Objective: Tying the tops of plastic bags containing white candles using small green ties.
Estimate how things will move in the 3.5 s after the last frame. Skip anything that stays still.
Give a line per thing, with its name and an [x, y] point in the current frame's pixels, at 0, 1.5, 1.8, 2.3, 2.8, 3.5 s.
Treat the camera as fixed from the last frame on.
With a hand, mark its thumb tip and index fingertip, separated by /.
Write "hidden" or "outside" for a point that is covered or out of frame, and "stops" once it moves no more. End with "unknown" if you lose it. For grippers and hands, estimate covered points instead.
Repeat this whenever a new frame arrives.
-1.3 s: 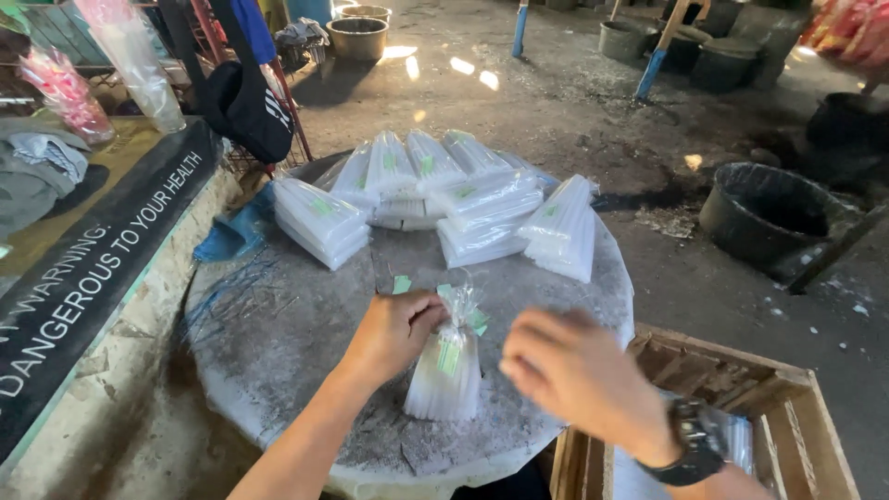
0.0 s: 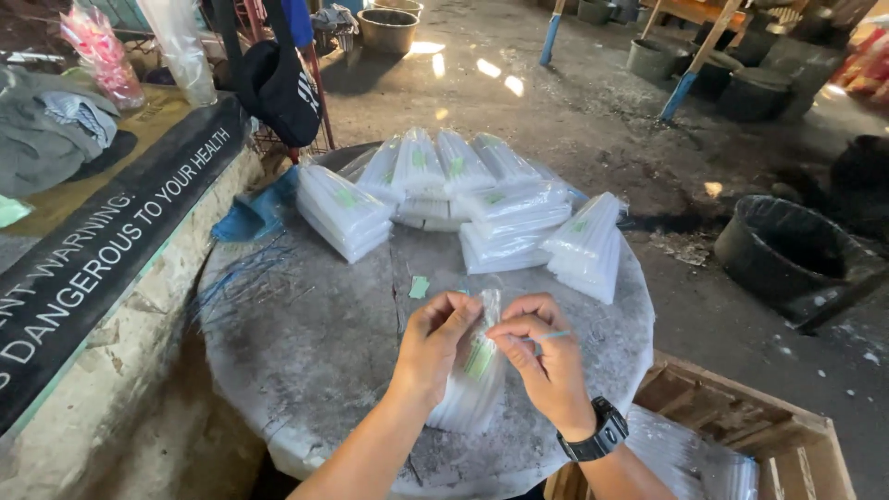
thin blue-green tie string: [492, 331] [499, 314] [499, 310] [499, 320] [484, 333] [480, 343]
left hand: [473, 299]/[470, 322] [490, 311]/[483, 327] [493, 306]/[484, 327] [490, 315]/[468, 334] [437, 305]/[421, 327] [484, 407]/[467, 363]
right hand: [504, 333]/[488, 334] [520, 323]/[511, 319] [511, 329]/[513, 316] [511, 338]/[513, 335] [536, 346]/[534, 361] [484, 359]/[473, 332]

